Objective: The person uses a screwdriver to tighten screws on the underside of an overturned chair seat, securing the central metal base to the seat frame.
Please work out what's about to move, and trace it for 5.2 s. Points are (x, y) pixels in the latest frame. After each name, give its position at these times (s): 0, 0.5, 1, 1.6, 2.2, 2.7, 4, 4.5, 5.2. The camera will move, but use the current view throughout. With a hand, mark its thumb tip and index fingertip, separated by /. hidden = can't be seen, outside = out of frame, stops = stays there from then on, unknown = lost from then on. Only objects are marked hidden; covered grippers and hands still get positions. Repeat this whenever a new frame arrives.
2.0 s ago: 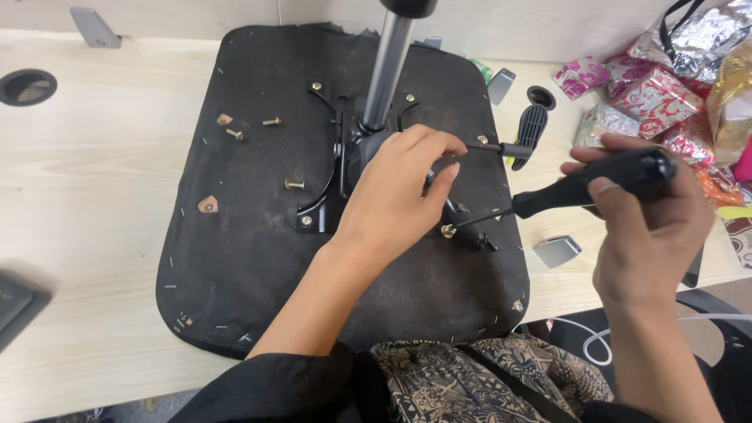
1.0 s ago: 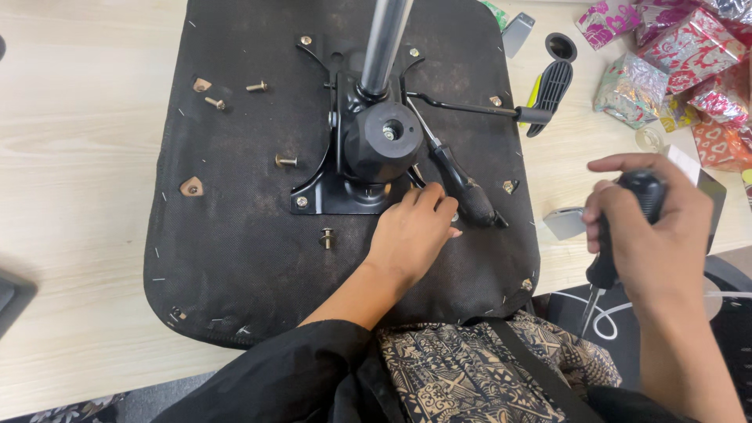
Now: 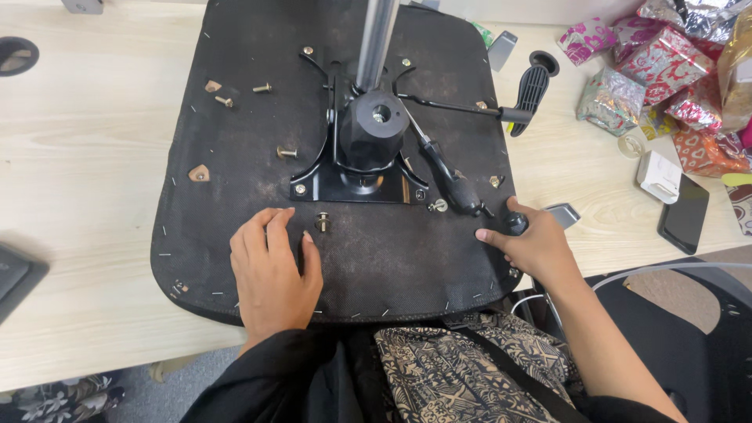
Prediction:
large black-handled screwdriver: (523, 243) (541, 255) (558, 236) (557, 239) (571, 246) (573, 248) (687, 240) (678, 249) (674, 247)
black chair seat with metal base: (341, 150) (350, 156) (352, 164) (380, 198) (389, 173) (388, 172) (414, 186) stops
left hand: (307, 239)/(289, 212) (310, 245)/(294, 222) (310, 252)/(275, 237) (286, 254)/(253, 240) (275, 259)/(250, 245) (268, 258)/(250, 243) (463, 223)/(467, 218) (470, 224)/(474, 220) (471, 225)/(477, 221)
right hand: (480, 239)/(513, 202) (493, 235)/(522, 193) (509, 211)/(518, 210) (509, 212)/(530, 224) (514, 226)/(531, 232) (516, 223)/(534, 232) outside/(721, 230) outside/(718, 244) outside/(707, 244)

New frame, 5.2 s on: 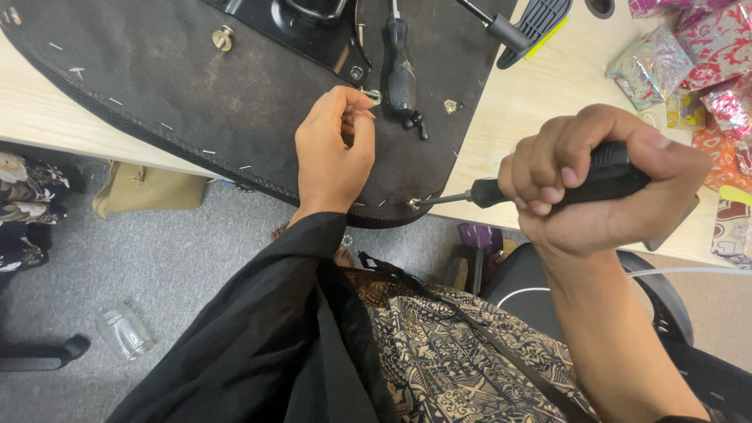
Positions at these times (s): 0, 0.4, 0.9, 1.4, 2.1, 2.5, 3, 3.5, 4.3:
large black-handled screwdriver: (541, 184) (530, 182) (529, 163) (534, 178) (517, 195) (532, 185) (537, 190) (518, 194) (477, 228)
left hand: (360, 110)/(368, 106) (361, 110)/(367, 105) (371, 99)/(379, 96) (524, 233)/(512, 156) (495, 226)/(504, 178) (503, 224)/(514, 167) (504, 230)/(514, 184) (489, 237)/(474, 210) (466, 249)/(495, 217)
right hand: (662, 139)/(582, 195) (623, 137)/(560, 193) (616, 121)/(551, 172) (629, 131)/(542, 149) (571, 165)/(537, 157) (515, 209)/(544, 154) (526, 215)/(548, 137) (533, 221)/(522, 114) (600, 204)/(576, 261)

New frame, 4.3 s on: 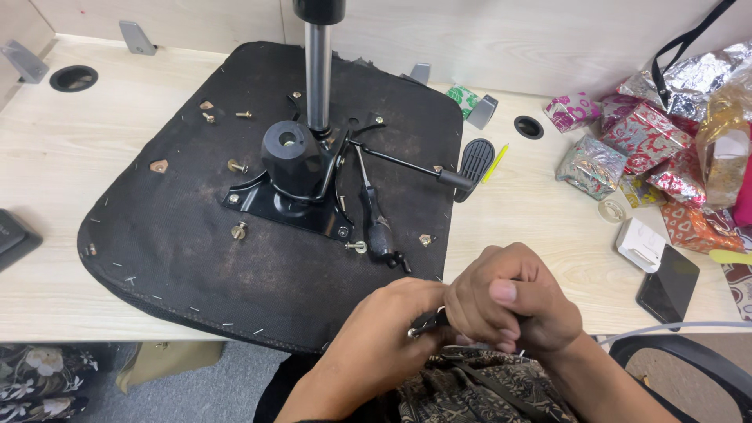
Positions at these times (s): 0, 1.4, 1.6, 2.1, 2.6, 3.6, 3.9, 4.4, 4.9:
large black-handled screwdriver: (444, 317) (470, 295) (466, 287) (467, 287) (486, 307) (472, 287) (470, 277) (467, 284) (466, 294)
left hand: (448, 337)/(463, 306) (434, 323)/(438, 307) (444, 318)/(435, 294) (472, 317)/(439, 284) (458, 336)/(464, 308) (459, 325)/(446, 299) (465, 321)/(455, 294) (461, 323)/(460, 276) (465, 330)/(451, 299)
right hand: (500, 283)/(519, 328) (476, 239)/(474, 313) (491, 225)/(450, 302) (508, 218)/(476, 289) (496, 246)/(488, 324) (501, 233)/(457, 292) (436, 274)/(443, 246) (453, 286)/(478, 247) (464, 305)/(463, 271)

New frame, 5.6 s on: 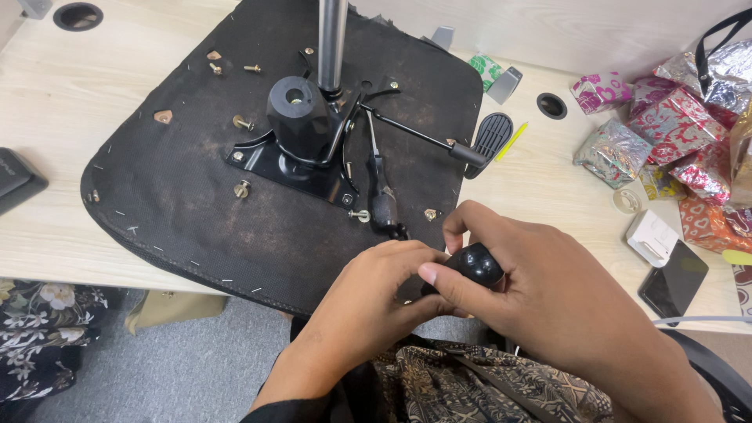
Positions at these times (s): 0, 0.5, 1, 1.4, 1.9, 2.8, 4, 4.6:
large black-handled screwdriver: (468, 268) (467, 268) (476, 273) (476, 283) (476, 257) (471, 260) (474, 250) (475, 261)
left hand: (459, 306)/(445, 271) (455, 306)/(448, 272) (460, 306)/(447, 277) (456, 319)/(451, 282) (474, 305)/(436, 276) (473, 300)/(440, 263) (463, 301)/(432, 280) (465, 308)/(449, 274)
right hand: (429, 275)/(459, 249) (428, 271)/(457, 247) (447, 286)/(463, 252) (488, 323)/(461, 273) (471, 273)/(470, 228) (458, 275)/(448, 228) (462, 270)/(470, 218) (471, 284)/(461, 242)

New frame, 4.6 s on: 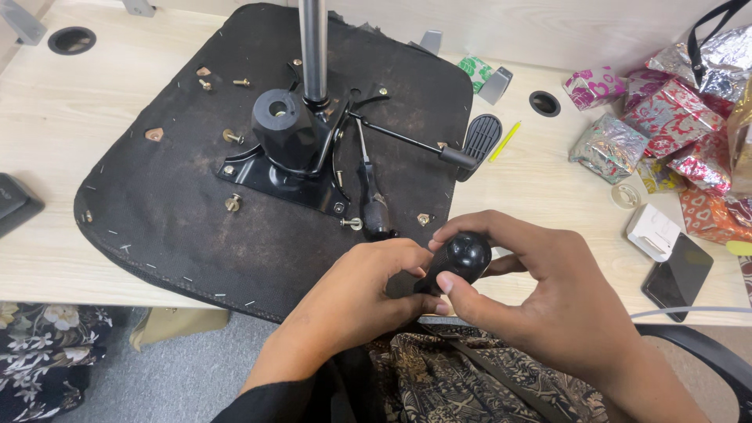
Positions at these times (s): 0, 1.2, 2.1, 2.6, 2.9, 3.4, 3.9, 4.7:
large black-handled screwdriver: (455, 262) (429, 246) (441, 231) (451, 238) (452, 244) (458, 247) (455, 272) (450, 259)
left hand: (448, 309)/(432, 276) (405, 288)/(421, 234) (402, 248)/(429, 221) (428, 262)/(448, 225) (428, 270)/(445, 232) (432, 280)/(466, 216) (418, 306)/(458, 251) (429, 289)/(453, 252)
right hand: (449, 286)/(439, 243) (410, 269)/(423, 220) (432, 239)/(448, 199) (428, 256)/(458, 202) (438, 262)/(450, 209) (434, 270)/(445, 214) (422, 286)/(441, 225) (432, 282)/(444, 232)

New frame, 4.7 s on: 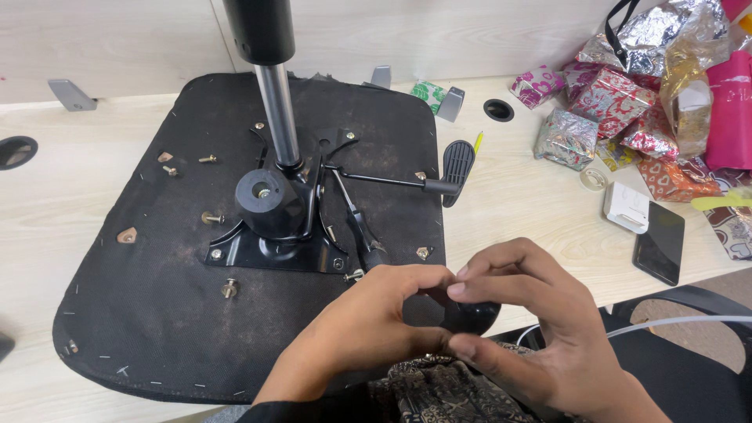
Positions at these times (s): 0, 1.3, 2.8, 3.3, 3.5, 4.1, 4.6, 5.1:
large black-handled screwdriver: (468, 314) (484, 310) (477, 298) (484, 312) (487, 306) (480, 312) (478, 297) (490, 321)
left hand: (455, 347)/(466, 300) (478, 350)/(486, 292) (478, 345)/(485, 273) (475, 351)/(472, 300) (480, 350)/(474, 300) (470, 344)/(484, 295) (466, 343)/(464, 296) (474, 358)/(488, 319)
right hand: (458, 344)/(459, 295) (509, 310)/(478, 289) (481, 303)/(482, 259) (478, 318)/(464, 280) (462, 310)/(471, 265) (504, 315)/(467, 282) (464, 307)/(488, 248) (482, 317)/(467, 299)

